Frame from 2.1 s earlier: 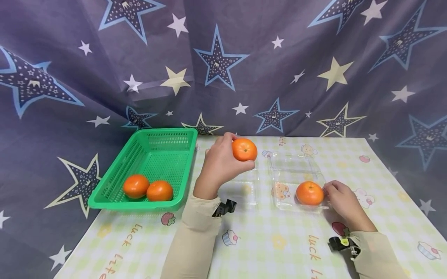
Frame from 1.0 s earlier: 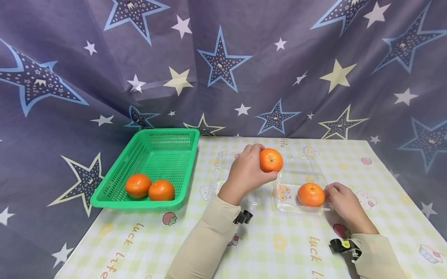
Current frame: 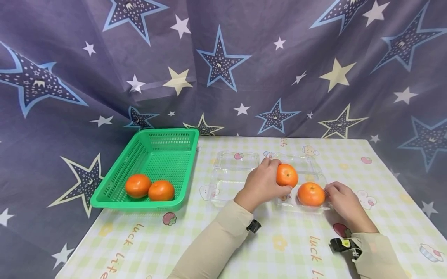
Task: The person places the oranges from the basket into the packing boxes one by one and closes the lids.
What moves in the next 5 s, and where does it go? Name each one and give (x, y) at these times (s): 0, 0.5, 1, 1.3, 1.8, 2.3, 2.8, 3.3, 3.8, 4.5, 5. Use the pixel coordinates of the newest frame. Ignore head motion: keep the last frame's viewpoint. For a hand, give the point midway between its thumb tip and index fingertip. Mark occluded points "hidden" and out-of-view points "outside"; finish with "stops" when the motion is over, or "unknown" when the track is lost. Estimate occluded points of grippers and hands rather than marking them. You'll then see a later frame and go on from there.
orange: (286, 176) (292, 183) (292, 187) (292, 187) (291, 189) stops
left hand: (278, 176) (284, 183) (284, 185) (284, 187) (283, 191) (283, 192) (282, 192) (283, 190) (285, 191) (276, 160) (272, 158)
right hand: (319, 187) (319, 187) (319, 186) (318, 186) (319, 186) (319, 186) (320, 186) (320, 185) (321, 185) (324, 174) (320, 168)

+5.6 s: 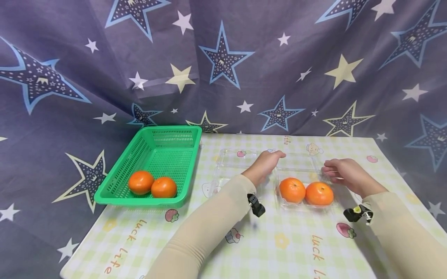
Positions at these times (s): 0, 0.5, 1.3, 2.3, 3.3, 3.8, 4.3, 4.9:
left hand: (272, 153) (273, 150) (272, 146) (277, 154) (278, 171) (278, 176) (277, 180) (275, 183)
right hand: (318, 162) (319, 160) (325, 155) (334, 160) (337, 171) (336, 176) (333, 180) (331, 185)

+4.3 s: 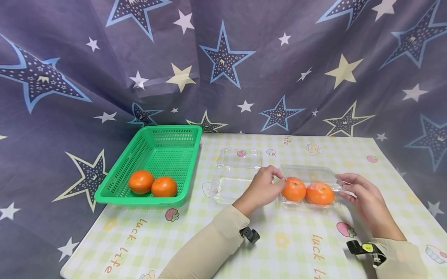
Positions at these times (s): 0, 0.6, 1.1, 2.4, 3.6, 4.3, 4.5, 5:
left hand: (278, 180) (275, 182) (276, 191) (282, 187) (288, 199) stops
right hand: (334, 180) (331, 185) (329, 191) (337, 201) stops

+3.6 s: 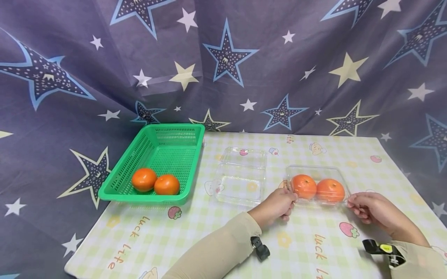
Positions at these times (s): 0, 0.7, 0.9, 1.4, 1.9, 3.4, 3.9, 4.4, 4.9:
left hand: (291, 198) (290, 198) (291, 198) (291, 198) (290, 199) (288, 199) (278, 189) (255, 176) (235, 170)
right hand: (341, 202) (341, 201) (341, 202) (341, 202) (340, 203) (342, 200) (354, 185) (337, 173) (306, 172)

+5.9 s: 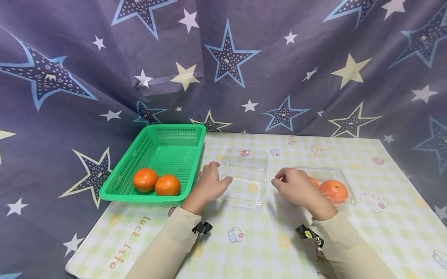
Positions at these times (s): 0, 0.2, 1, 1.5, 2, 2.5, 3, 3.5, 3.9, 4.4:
right hand: (267, 180) (264, 183) (264, 187) stops

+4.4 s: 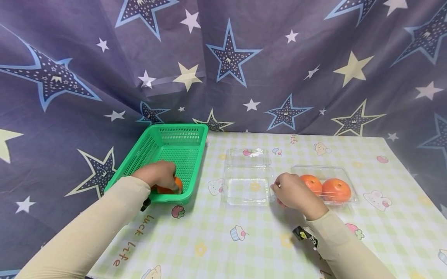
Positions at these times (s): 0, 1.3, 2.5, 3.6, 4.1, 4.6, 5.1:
orange: (170, 184) (173, 165) (209, 157) (231, 150) (236, 154) (247, 161) (257, 172)
left hand: (173, 187) (173, 161) (207, 157) (228, 149) (230, 152) (243, 161) (251, 171)

